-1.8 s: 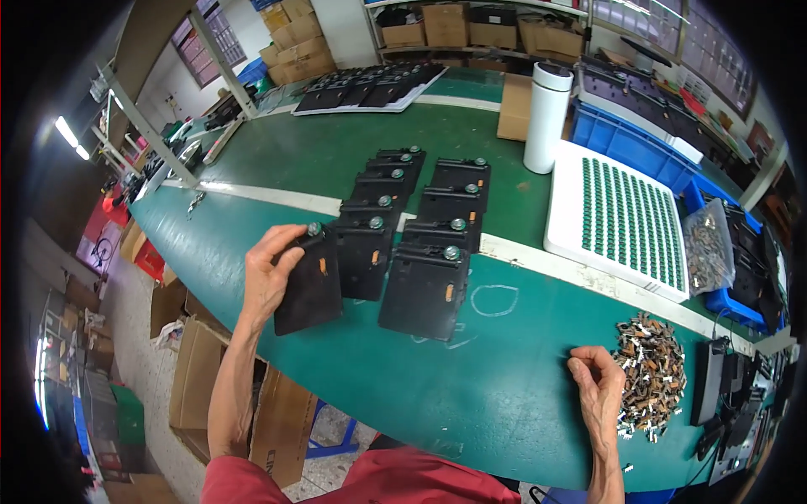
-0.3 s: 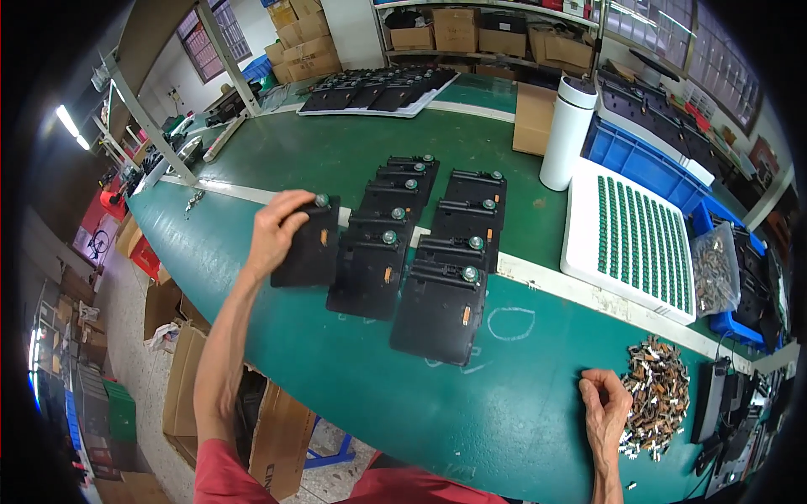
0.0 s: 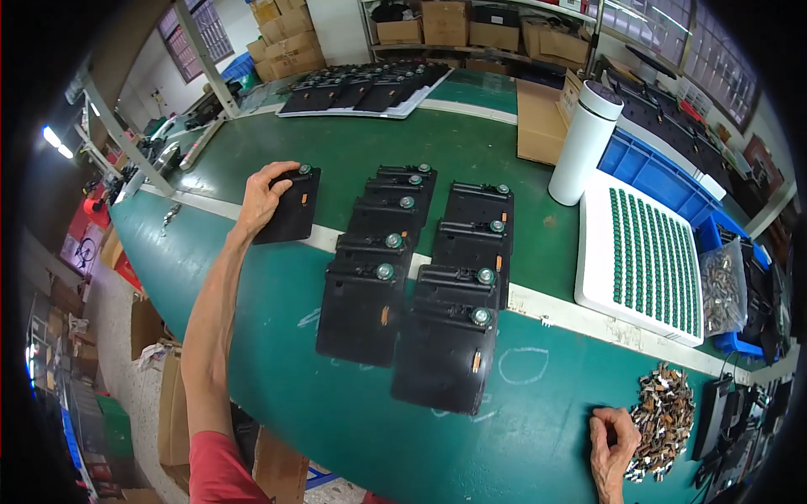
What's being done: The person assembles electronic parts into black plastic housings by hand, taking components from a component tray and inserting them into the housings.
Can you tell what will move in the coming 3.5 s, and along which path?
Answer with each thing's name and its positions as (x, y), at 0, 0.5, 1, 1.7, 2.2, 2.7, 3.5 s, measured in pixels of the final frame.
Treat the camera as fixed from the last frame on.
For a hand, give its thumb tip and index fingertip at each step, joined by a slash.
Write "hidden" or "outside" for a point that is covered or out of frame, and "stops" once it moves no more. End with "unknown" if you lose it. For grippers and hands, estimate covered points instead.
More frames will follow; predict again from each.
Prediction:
black plastic housing: (290, 208) (345, 185) stops
black plastic housing: hidden hidden hidden (235, 435) (174, 393) (567, 427) (550, 423)
left hand: (287, 184)/(295, 167) (341, 169)/(352, 153) (252, 217)/(251, 190) (239, 443)/(216, 442) (180, 423)/(168, 418) (526, 460)/(558, 457) (543, 479)/(569, 436)
right hand: (596, 420)/(598, 416) (595, 428)/(598, 426) (598, 418)/(598, 416) (616, 399)/(616, 395) (602, 406)/(602, 398) (592, 429)/(606, 384) (631, 222)/(628, 214)

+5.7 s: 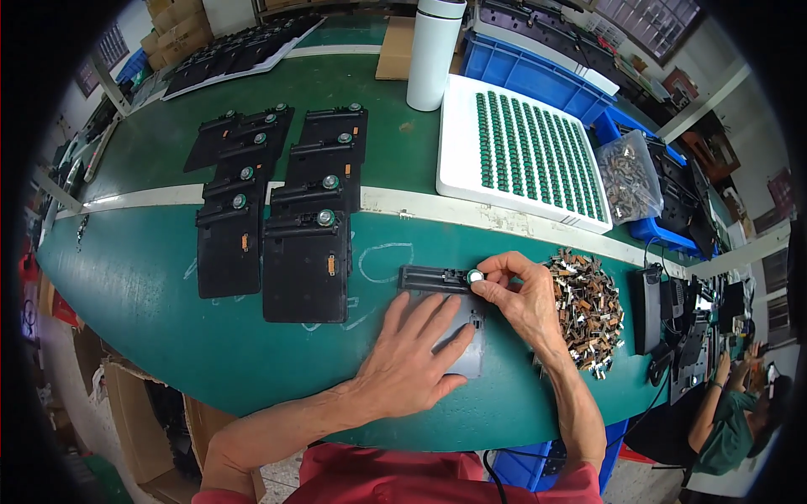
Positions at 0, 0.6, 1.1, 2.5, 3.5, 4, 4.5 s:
small brown and metal slide switch: hidden hidden hidden hidden hidden (542, 259) (508, 302)
right hand: (475, 290)/(482, 273) (484, 285)/(480, 270) (489, 286)/(479, 270) (484, 281)/(479, 274) (555, 267)/(551, 252) (543, 266)/(544, 259) (510, 311)/(504, 289)

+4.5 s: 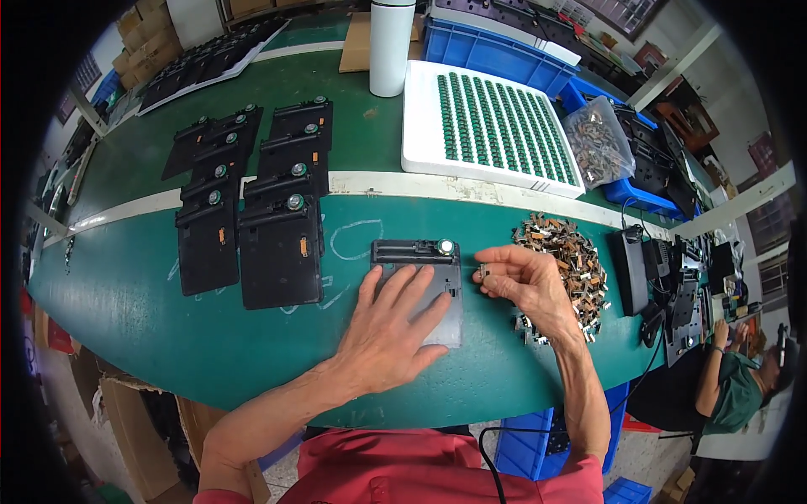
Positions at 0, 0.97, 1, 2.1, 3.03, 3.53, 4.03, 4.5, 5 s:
small brown and metal slide switch: (483, 271) (448, 291) (448, 291) hidden (444, 299) (447, 298) (454, 290) stops
right hand: (486, 279)/(478, 258) (454, 296)/(456, 285) (453, 298)/(456, 286) (458, 305)/(454, 294) (451, 309)/(443, 293) (451, 310)/(448, 290) (455, 303)/(454, 286) stops

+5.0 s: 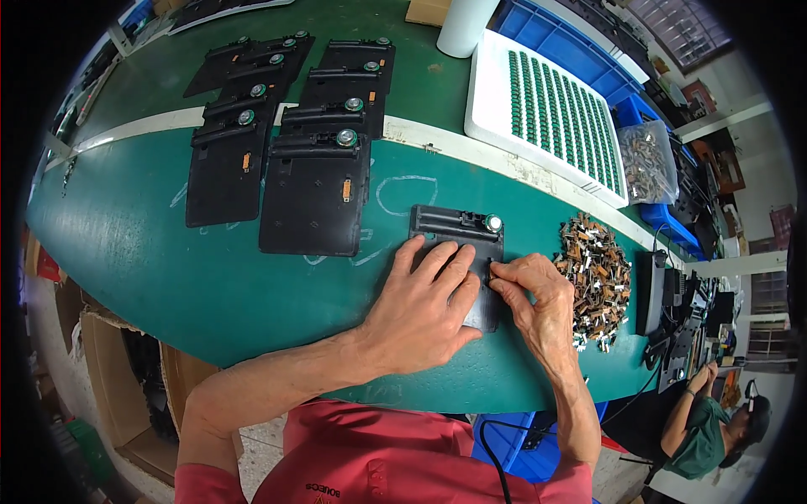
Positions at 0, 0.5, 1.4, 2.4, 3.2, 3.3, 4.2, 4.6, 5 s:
black plastic housing: (454, 267) (454, 267) (448, 269) (445, 275) (146, 126) (162, 110) (205, 88) stops
small round green and silver component: (493, 223) (493, 223) (493, 223) (491, 226) (155, 82) (174, 68) (222, 54) stops
small brown and metal slide switch: (492, 271) (492, 279) (487, 273) (491, 283) (153, 107) (173, 91) (213, 78) stops
right hand: (497, 283)/(497, 269) (493, 288)/(497, 271) (485, 283)/(490, 269) (509, 274)/(511, 261) (504, 285)/(508, 277) (506, 288)/(510, 281) (508, 294)/(513, 289) stops

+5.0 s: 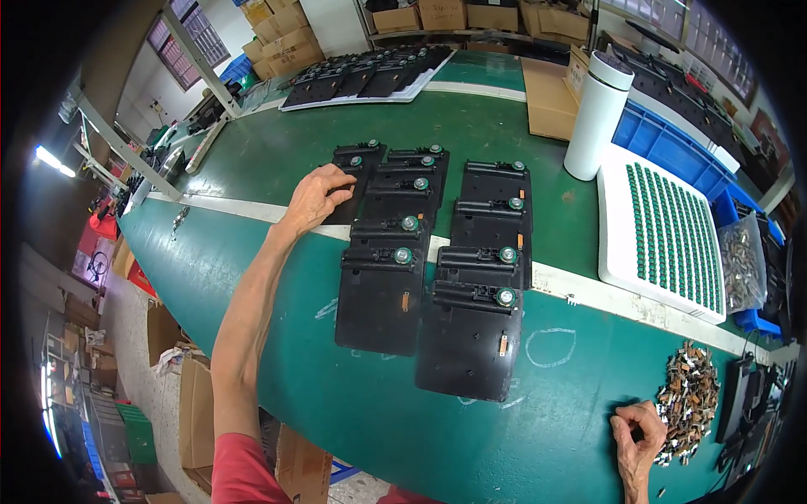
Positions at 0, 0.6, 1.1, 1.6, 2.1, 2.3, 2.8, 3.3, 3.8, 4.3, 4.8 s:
left hand: (347, 195)/(350, 181) (348, 190)/(346, 185) (343, 187)/(343, 182) (345, 188)/(345, 182) (346, 190)/(346, 185) (348, 190)/(348, 185) (345, 194)/(345, 181) (217, 330)/(203, 313) (270, 435)/(253, 425) (252, 449)/(243, 437) (244, 456)/(241, 452)

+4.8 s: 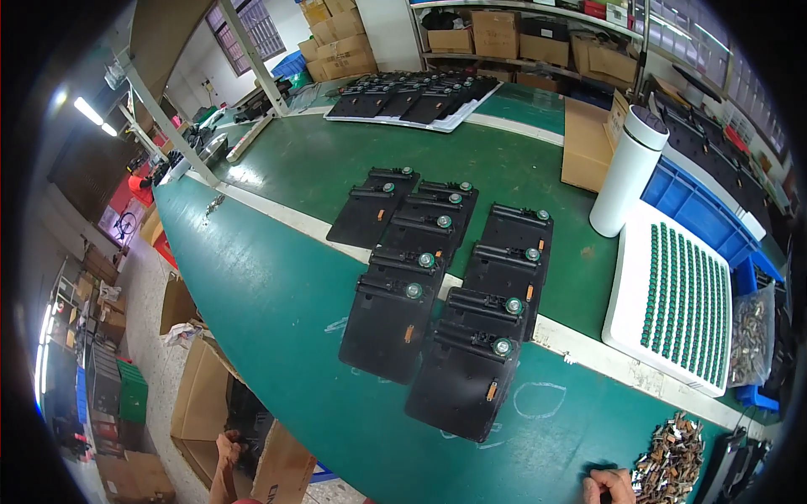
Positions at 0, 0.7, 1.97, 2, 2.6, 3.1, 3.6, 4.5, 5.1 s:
black plastic housing: hidden hidden (230, 426) (228, 426) (281, 376) (541, 476) (535, 460) (539, 468) (539, 473)
left hand: (234, 438)/(231, 435) (237, 451)/(233, 439) (208, 433)/(211, 429) (205, 433)/(208, 427) (234, 419)/(228, 387) (518, 448)/(552, 427) (578, 424)/(592, 412) (546, 445)/(569, 432) (540, 457)/(565, 442)
right hand: (590, 480)/(594, 474) (587, 481)/(591, 475) (584, 474)/(588, 469) (587, 474)/(590, 468) (600, 468)/(604, 461) (580, 481)/(597, 457) (560, 489)/(569, 479) (666, 286)/(664, 276) (651, 223)/(646, 221)

